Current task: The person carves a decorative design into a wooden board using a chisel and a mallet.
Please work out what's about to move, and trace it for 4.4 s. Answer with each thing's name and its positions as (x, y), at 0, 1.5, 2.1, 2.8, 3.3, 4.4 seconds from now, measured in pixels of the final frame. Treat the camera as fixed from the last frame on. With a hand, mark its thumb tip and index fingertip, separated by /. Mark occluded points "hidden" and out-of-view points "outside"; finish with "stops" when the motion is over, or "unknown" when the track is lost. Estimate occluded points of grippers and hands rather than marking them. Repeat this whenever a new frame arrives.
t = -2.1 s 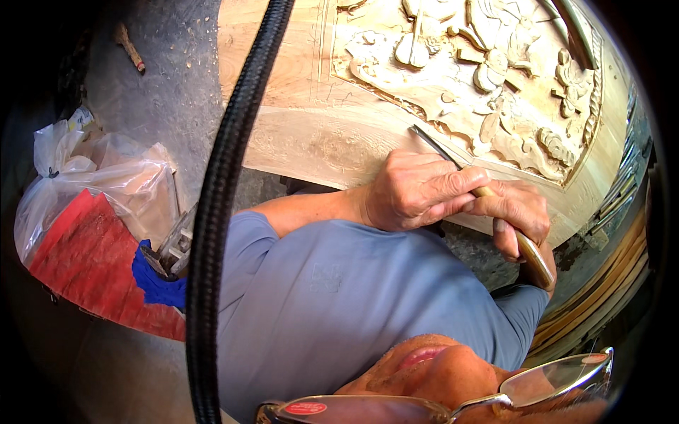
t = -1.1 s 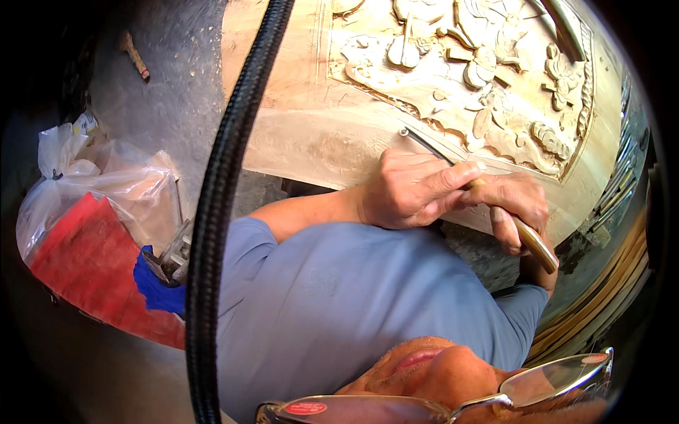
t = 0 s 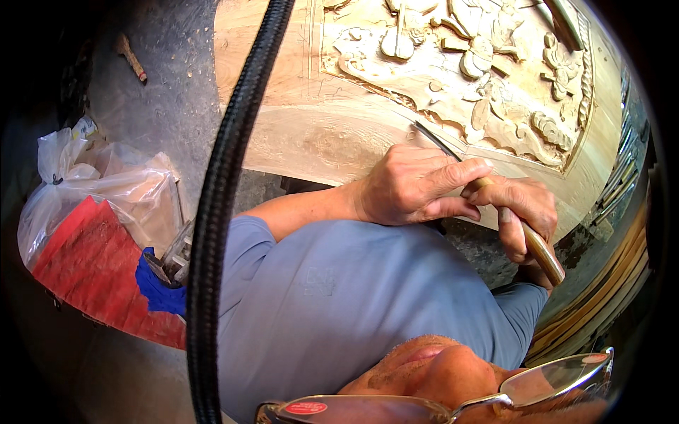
wood-handled carving chisel: (490, 189) (484, 181) (483, 180) (479, 175) (479, 176) (466, 162)
left hand: (467, 216)/(488, 162) (461, 186)/(479, 155) (466, 195)/(478, 153) (459, 187)/(474, 149) (465, 208)/(478, 150) (446, 165)/(458, 138)
right hand: (502, 206)/(477, 197) (498, 200)/(470, 193) (493, 196)/(474, 193) (485, 198)/(472, 191) (489, 196)/(474, 197) (479, 182)/(458, 174)

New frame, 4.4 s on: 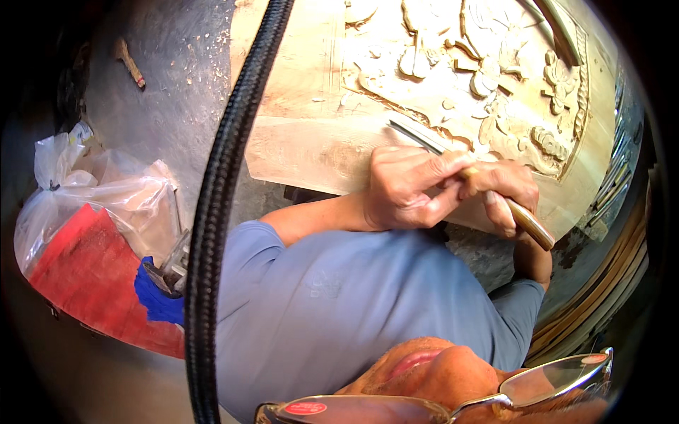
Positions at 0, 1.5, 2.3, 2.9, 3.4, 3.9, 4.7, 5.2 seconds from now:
wood-handled carving chisel: (474, 176) (475, 181) (492, 190) (554, 110) hidden (488, 67) (482, 182) (483, 181)
left hand: (455, 179)/(468, 154) (452, 185)/(472, 158) (460, 202)/(486, 172) (311, 103)/(287, 76) (339, 115)/(325, 88) (363, 138)/(347, 104) (465, 194)/(472, 149) (465, 212)/(482, 170)
right hand: (486, 194)/(467, 187) (484, 201)/(467, 195) (508, 208)/(486, 195) (574, 128)/(541, 63) unknown

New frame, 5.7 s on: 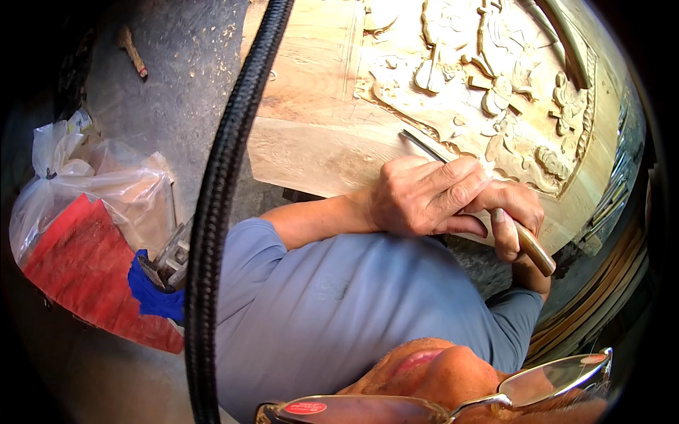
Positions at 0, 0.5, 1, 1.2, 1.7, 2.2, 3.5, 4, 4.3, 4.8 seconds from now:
wood-handled carving chisel: (482, 194) (474, 187) (479, 193) (480, 197) (476, 189) (470, 185) (473, 188) (466, 182) (457, 171) (469, 189)
left hand: (478, 222)/(487, 171) (462, 193)/(477, 173) (473, 209)/(480, 175) (473, 216)/(483, 180) (478, 204)/(474, 172) (467, 192)/(471, 172) (474, 194)/(471, 171) (465, 189)/(465, 166) (460, 183)/(458, 160) (472, 194)/(466, 172)
right hand: (494, 211)/(474, 200) (487, 210)/(467, 204) (489, 211)/(471, 209) (491, 215)/(474, 213) (485, 207)/(470, 206) (482, 209)/(467, 204) (480, 205)/(465, 201) (474, 201)/(457, 197) (466, 191)/(447, 189) (474, 206)/(458, 202)

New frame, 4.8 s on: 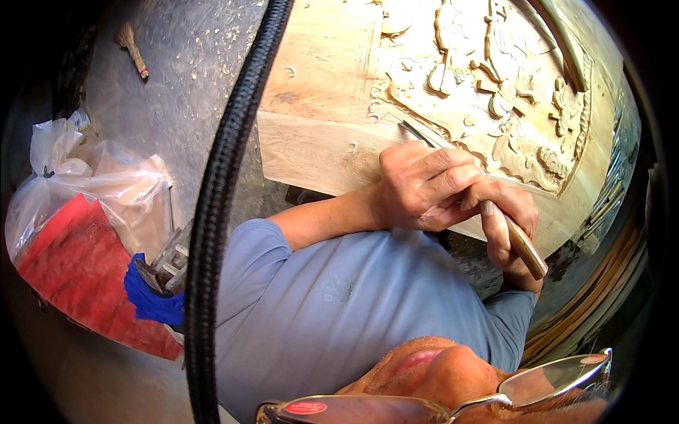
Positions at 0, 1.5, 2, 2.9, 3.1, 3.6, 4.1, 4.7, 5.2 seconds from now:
wood-handled carving chisel: (480, 188) (474, 177) (469, 175) (466, 168) (470, 173) (469, 175) (462, 165) (452, 158) (463, 170)
left hand: (481, 193)/(478, 171) (478, 184)/(472, 163) (473, 183)/(467, 159) (469, 175)/(467, 155) (473, 178)/(470, 158) (472, 177)/(466, 156) (462, 172)/(461, 149) (457, 170)/(452, 144) (474, 179)/(462, 150)
right hand: (485, 204)/(470, 199) (478, 191)/(463, 187) (474, 187)/(459, 189) (476, 188)/(462, 186) (479, 191)/(465, 189) (475, 192)/(462, 189) (471, 186)/(457, 183) (461, 178)/(444, 176) (471, 189)/(456, 186)

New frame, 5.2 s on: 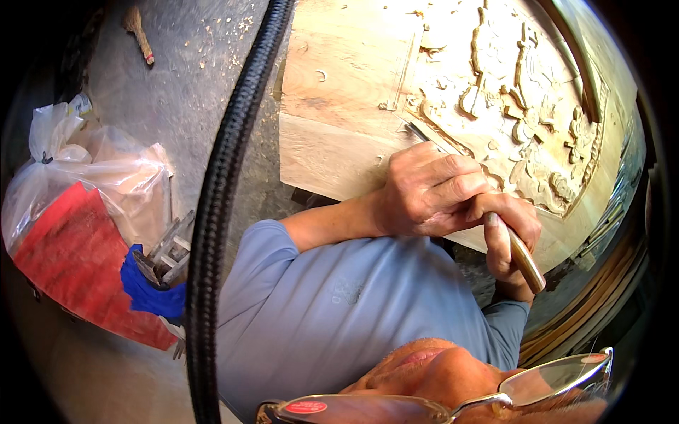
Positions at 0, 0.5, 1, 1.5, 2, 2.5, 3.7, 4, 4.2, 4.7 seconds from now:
wood-handled carving chisel: (482, 196) (476, 188) (472, 185) (471, 184) (472, 186) (475, 187) (468, 231) (471, 232) (493, 237) (505, 255)
left hand: (490, 205)/(484, 178) (484, 201)/(480, 181) (481, 199)/(478, 180) (481, 201)/(476, 177) (473, 192)/(475, 172) (477, 191)/(479, 170) (467, 233)/(474, 216) (435, 197)/(450, 182) (386, 118)/(388, 91) (373, 86)/(374, 89)
right hand: (488, 216)/(473, 211) (483, 210)/(468, 206) (480, 208)/(464, 204) (478, 206)/(463, 203) (462, 232)/(462, 187) (559, 396)/(618, 262) (473, 264)/(497, 216) (457, 265)/(470, 205) (486, 260)/(482, 207) (509, 287)/(497, 229)

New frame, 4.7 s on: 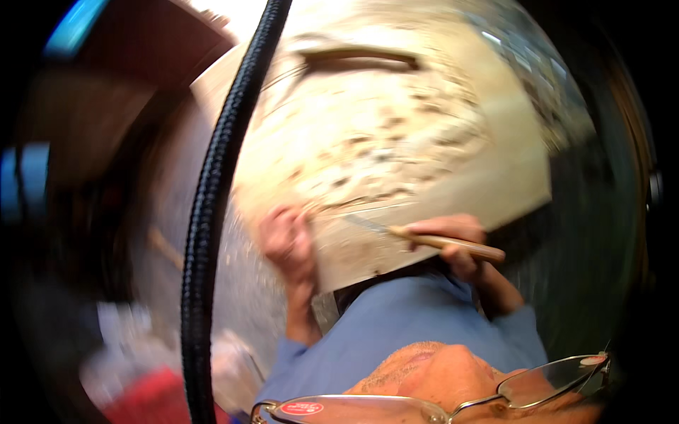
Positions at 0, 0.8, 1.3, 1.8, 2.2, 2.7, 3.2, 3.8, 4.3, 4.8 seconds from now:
wood-handled carving chisel: (424, 240) (271, 74) (263, 73) (320, 100) (404, 229) (422, 227) (417, 224) (404, 226) (392, 226) (390, 228)
left hand: (298, 218)/(298, 219) (298, 252)/(293, 237) (292, 252)/(290, 242) (382, 275)/(369, 248) (399, 236)/(374, 209) (415, 242)/(400, 213) (414, 239)/(395, 209) (413, 242)/(377, 209) (405, 240)/(368, 213) (398, 234)/(368, 216)
right hand: (444, 255)/(409, 231) (253, 78)/(264, 80) (245, 80)/(263, 87) (308, 110)/(298, 103) (427, 246)/(402, 226) (438, 239)/(416, 223) (434, 231)/(406, 217) (412, 230)/(386, 220) (402, 227)/(375, 221) (401, 228)/(371, 223)

